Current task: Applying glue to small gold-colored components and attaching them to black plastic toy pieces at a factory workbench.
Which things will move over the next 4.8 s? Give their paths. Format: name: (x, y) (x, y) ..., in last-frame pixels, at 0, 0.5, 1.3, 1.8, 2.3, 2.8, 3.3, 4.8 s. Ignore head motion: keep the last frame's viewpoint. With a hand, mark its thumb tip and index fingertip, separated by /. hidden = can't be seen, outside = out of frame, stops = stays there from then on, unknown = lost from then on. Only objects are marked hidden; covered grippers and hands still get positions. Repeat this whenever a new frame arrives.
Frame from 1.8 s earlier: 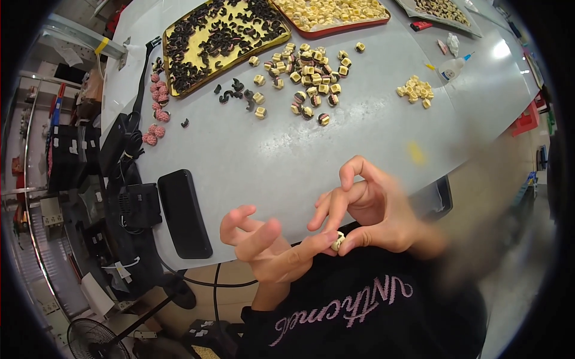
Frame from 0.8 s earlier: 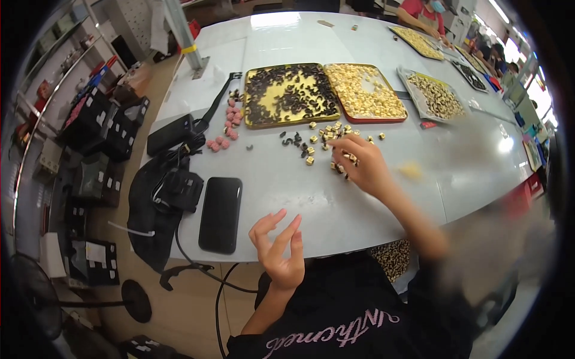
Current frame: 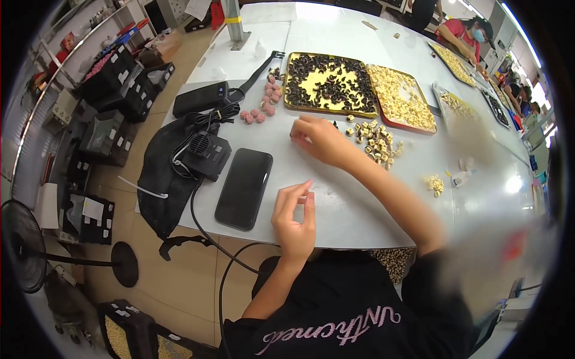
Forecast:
black curved plastic piece: hidden hidden (339, 223) (357, 234) (361, 236) (362, 236) hidden (343, 224)
glue bottle with blue nozzle: (461, 178) (461, 178) (459, 191) (414, 206) (412, 207) (412, 206) (413, 205) (462, 197)
left hand: (314, 194)/(312, 184) (365, 220)/(369, 206) (358, 217)/(356, 205) (371, 235)/(369, 218) (373, 239)/(372, 220) (373, 240)/(372, 220) unknown
right hand: (301, 140)/(298, 135) (387, 218)/(387, 211) (462, 190)/(458, 181) (426, 201)/(413, 198) (420, 201)/(409, 200) (419, 201)/(409, 201) (421, 201)/(410, 201) (460, 198)/(467, 193)

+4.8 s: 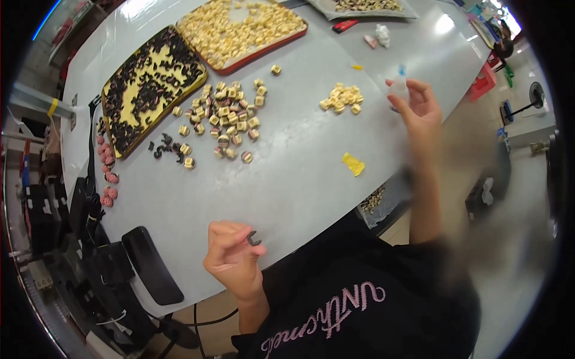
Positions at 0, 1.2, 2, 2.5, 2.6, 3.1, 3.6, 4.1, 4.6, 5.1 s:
black curved plastic piece: (252, 239) (270, 239) (287, 247) hidden hidden hidden hidden hidden hidden hidden
small pale gold component: hidden (281, 232) (292, 250) (289, 246) (285, 231) hidden hidden hidden hidden hidden
black cable: (198, 324) (198, 324) (198, 324) (198, 324) (198, 324) (198, 324) (198, 324) (215, 329) (224, 315) (230, 311)
left hand: (267, 248)/(250, 235) (286, 243)/(263, 231) (294, 250)/(276, 240) (298, 244)/(283, 231) (300, 240)/(277, 222) (294, 299)/(294, 291) (257, 310)/(247, 307) (241, 313)/(224, 315) (236, 314)/(227, 311) (234, 335)/(232, 327)
right hand: (397, 94)/(403, 80) (289, 236)/(279, 207) (296, 254)/(276, 210) (294, 253)/(288, 211) (289, 235)/(287, 200) (234, 109)/(222, 103) (246, 260)/(230, 259) (250, 319)/(241, 315) (247, 319)/(241, 314) (244, 317)/(239, 312)

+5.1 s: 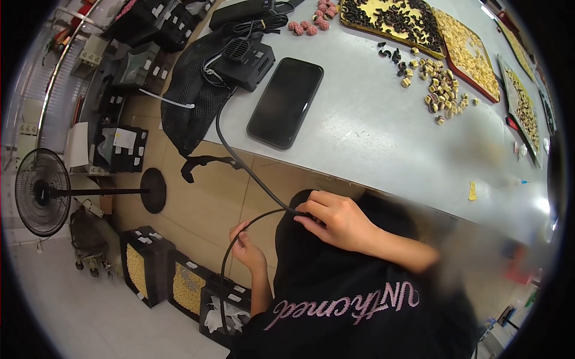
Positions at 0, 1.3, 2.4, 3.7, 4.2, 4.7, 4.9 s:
black cable: (282, 206) (266, 206) (235, 191) (264, 203) (269, 202) hidden hidden
left hand: (241, 231)/(244, 223) (252, 299)/(252, 290) (248, 271)/(244, 265) (460, 149)/(465, 156) (489, 129)/(490, 140) (463, 106)/(463, 108) (416, 92)/(415, 89)
right hand: (303, 220)/(306, 212) (266, 212)/(281, 204) (233, 190)/(247, 184) (279, 213)/(283, 212) (292, 221)/(293, 215) (334, 214)/(339, 212) (404, 229)/(402, 218)

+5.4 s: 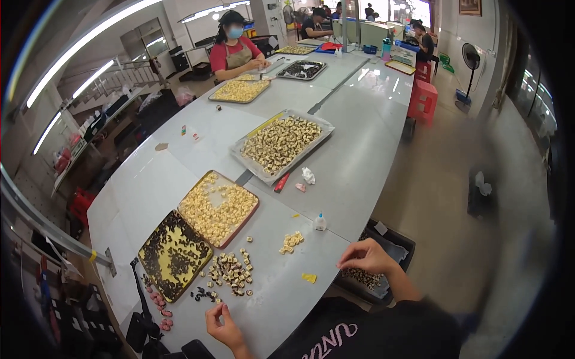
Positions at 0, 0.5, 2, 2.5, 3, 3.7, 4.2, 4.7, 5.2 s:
left hand: (223, 307)/(222, 306) (220, 313)/(218, 311) (247, 328)/(238, 330) (254, 320)/(246, 323) (255, 326)/(246, 327) (253, 322)/(249, 324) (255, 322)/(251, 324) (256, 327)/(250, 329) (257, 330)/(253, 334)
right hand: (344, 267)/(341, 265) (333, 254)/(334, 248) (261, 327)/(250, 298) (265, 325)/(255, 293) (273, 325)/(266, 292) (271, 323)/(268, 288) (272, 323)/(271, 289) (275, 322)/(275, 283) (278, 326)/(279, 287)

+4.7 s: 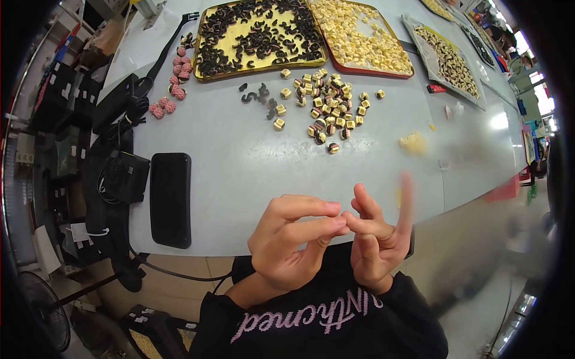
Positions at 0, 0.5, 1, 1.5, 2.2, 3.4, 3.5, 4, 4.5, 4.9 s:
left hand: (340, 220)/(334, 217) (343, 228)/(332, 230) (339, 229)/(334, 229) (316, 214)/(309, 220) (321, 225)/(304, 234) (272, 164)/(276, 152) (266, 134)/(270, 124) (247, 84)/(242, 80) (260, 74)/(253, 72) (264, 85)/(259, 81)
right hand: (364, 232)/(408, 178) (357, 239)/(410, 188) (361, 239)/(416, 187) (343, 240)/(407, 197) (343, 253)/(390, 194) (469, 199)/(477, 190) (478, 196)/(485, 186) (475, 184)/(480, 173) (467, 167)/(477, 161) (455, 159)/(463, 150)

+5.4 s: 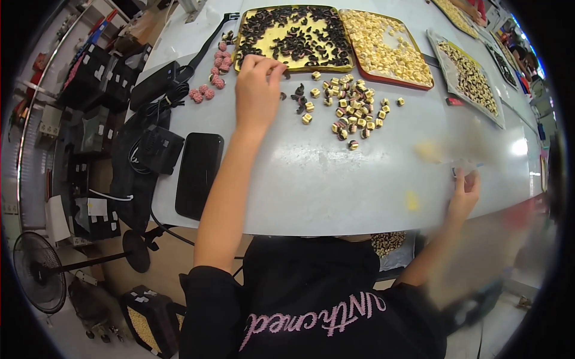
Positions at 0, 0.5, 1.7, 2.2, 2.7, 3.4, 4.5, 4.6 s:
black box device with fan vent: (159, 149) (159, 149) (159, 147) (151, 142) (140, 138) (130, 129) stops
left hand: (283, 69)/(281, 68) (256, 117)/(257, 110) (171, 164)/(129, 135) (161, 159)/(124, 137) (146, 155)/(115, 134) (128, 151)/(108, 121) (133, 155)/(113, 126) (134, 155)/(114, 125)

